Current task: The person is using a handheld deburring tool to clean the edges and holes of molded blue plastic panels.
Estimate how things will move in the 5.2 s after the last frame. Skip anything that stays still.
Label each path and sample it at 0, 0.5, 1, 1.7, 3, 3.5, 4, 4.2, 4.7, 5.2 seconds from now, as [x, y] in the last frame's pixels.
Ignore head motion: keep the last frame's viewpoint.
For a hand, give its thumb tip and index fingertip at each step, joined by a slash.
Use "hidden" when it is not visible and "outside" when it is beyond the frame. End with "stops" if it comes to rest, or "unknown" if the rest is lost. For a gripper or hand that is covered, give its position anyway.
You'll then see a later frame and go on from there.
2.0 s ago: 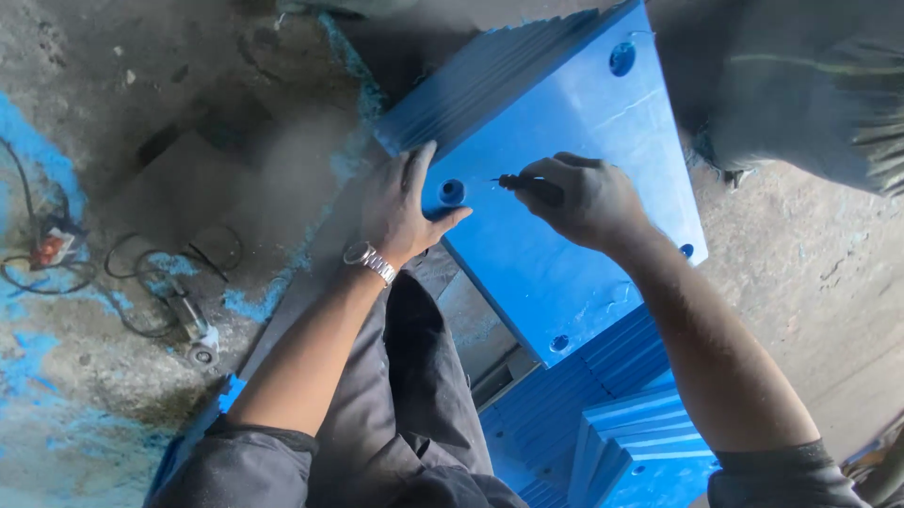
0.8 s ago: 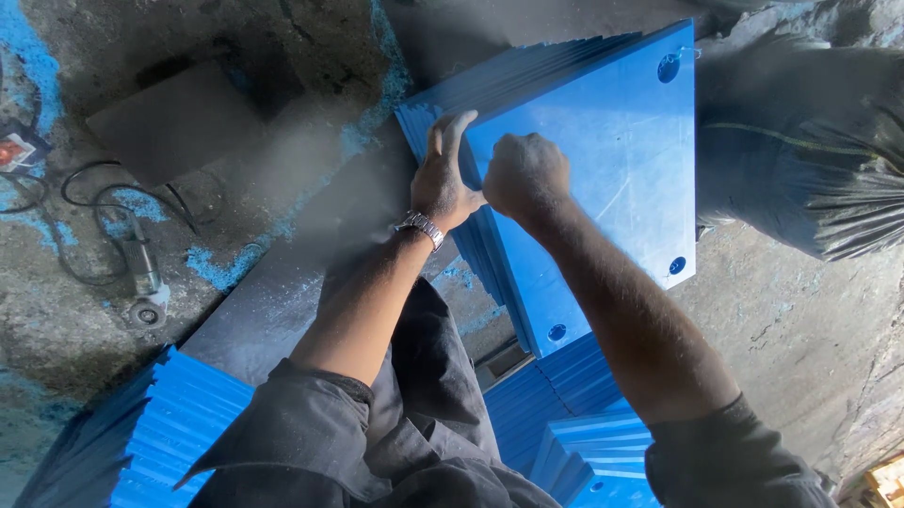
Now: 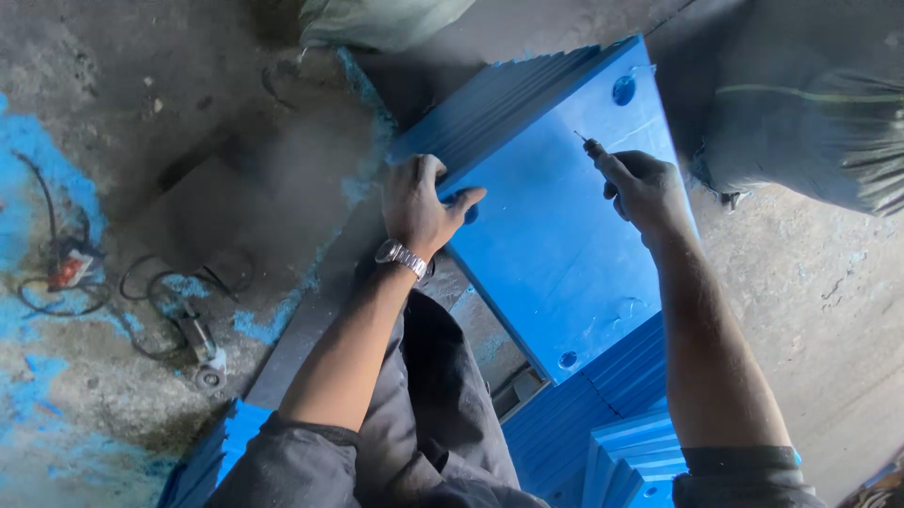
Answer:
black handheld deburring tool: [602, 158] [625, 65] [623, 112] [624, 95] [641, 317] [586, 364] [603, 487] outside outside [559, 346]
blue plastic panel with four holes: [572, 214] [572, 214] [572, 214] [572, 214] [572, 214] [512, 234] [608, 347] [648, 428] [686, 466] [690, 440]
left hand: [472, 175]/[438, 175] [483, 180]/[453, 162] [489, 186]/[460, 165] [490, 181]/[462, 160] [491, 191]/[469, 158] [414, 208]/[380, 219] unknown
right hand: [600, 159]/[595, 167] [609, 81]/[622, 91] [613, 117]/[634, 94] [619, 99]/[646, 83] [622, 301]/[628, 310] [567, 364]/[572, 362] [599, 485]/[594, 492] outside outside [565, 350]/[558, 345]

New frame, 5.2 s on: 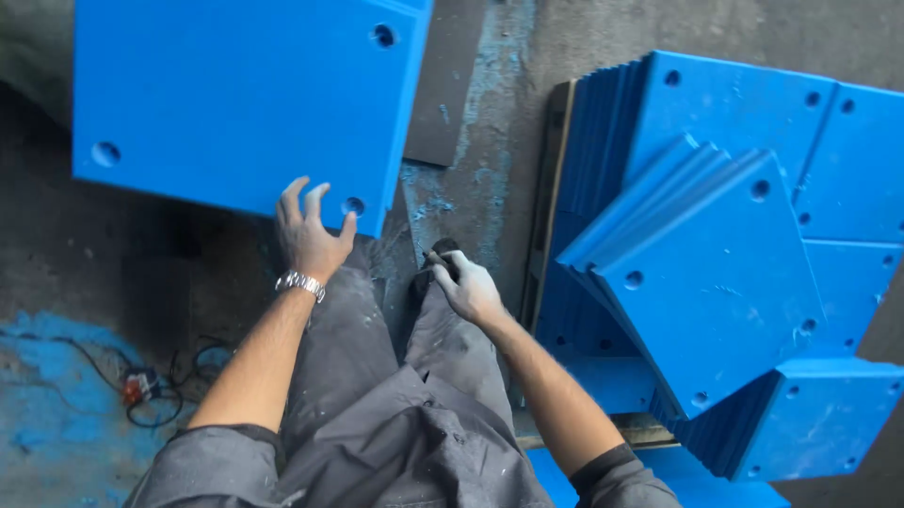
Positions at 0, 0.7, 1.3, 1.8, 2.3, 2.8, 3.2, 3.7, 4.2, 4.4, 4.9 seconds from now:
black handheld deburring tool: [439, 264] [361, 212] [336, 234] [330, 209] [377, 218] [378, 75] [392, 66] [360, 98] [381, 58] [400, 69] [253, 56]
left hand: [351, 215]/[326, 189] [303, 248]/[310, 184] [296, 247]/[300, 181] [289, 248]/[294, 181] [283, 204]/[270, 157] [287, 162]/[266, 127] [290, 166]/[269, 130] [291, 163]/[271, 131] [289, 164]/[269, 133] [290, 164]/[271, 133] [200, 136]/[168, 110]
right hand: [440, 266]/[447, 261] [360, 222]/[374, 210] [330, 230]/[341, 256] [330, 200]/[320, 208] [377, 199]/[360, 210] [388, 83]/[398, 68] [385, 69]/[413, 64] [351, 91]/[370, 118] [376, 43]/[356, 52] [389, 52]/[363, 51] [239, 61]/[262, 62]

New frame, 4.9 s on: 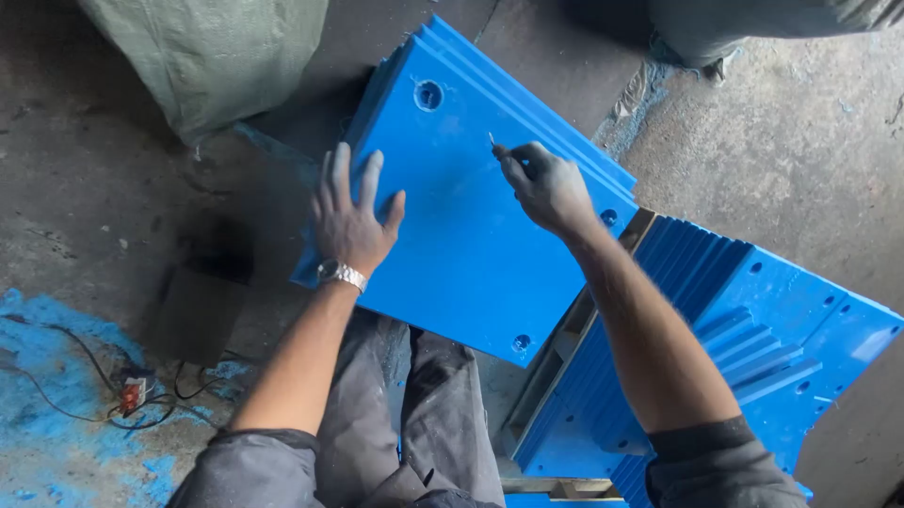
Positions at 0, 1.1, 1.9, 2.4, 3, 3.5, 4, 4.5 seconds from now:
black handheld deburring tool: [510, 158] [430, 127] [474, 128] [410, 204] [384, 162] [365, 209] [503, 94] [452, 176]
left hand: [405, 196]/[382, 158] [388, 175]/[347, 164] [366, 163]/[335, 160] [388, 202]/[332, 140] [393, 224]/[314, 142] [381, 214]/[315, 144] [386, 221]/[308, 151] [274, 143]/[291, 159]
right hand: [503, 162]/[506, 161] [413, 111]/[435, 147] [475, 117]/[451, 124] [403, 212]/[407, 194] [383, 170]/[401, 154] [349, 191]/[376, 219] [507, 87]/[498, 96] [453, 175]/[448, 183]

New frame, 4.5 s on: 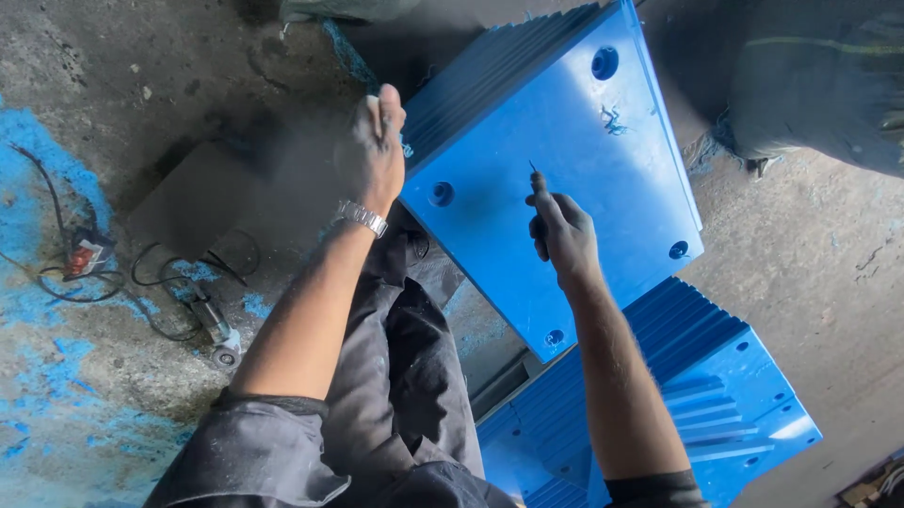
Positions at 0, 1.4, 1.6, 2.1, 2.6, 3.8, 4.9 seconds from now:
black handheld deburring tool: [540, 198] [633, 226] [618, 341] [578, 406] outside [594, 472] [537, 325]
blue plastic panel with four holes: [561, 195] [561, 195] [571, 218] [574, 279] [615, 376] outside outside
left hand: [395, 112]/[397, 133] [459, 195]/[431, 161] [463, 214]/[436, 176] [432, 241]/[407, 228] [505, 259]/[485, 265] [630, 397]/[620, 385] [460, 312]/[526, 267]
right hand: [544, 196]/[530, 203] [639, 211]/[629, 226] [598, 328]/[620, 340] [565, 392]/[569, 388] outside [596, 473]/[591, 464] [537, 338]/[542, 330]

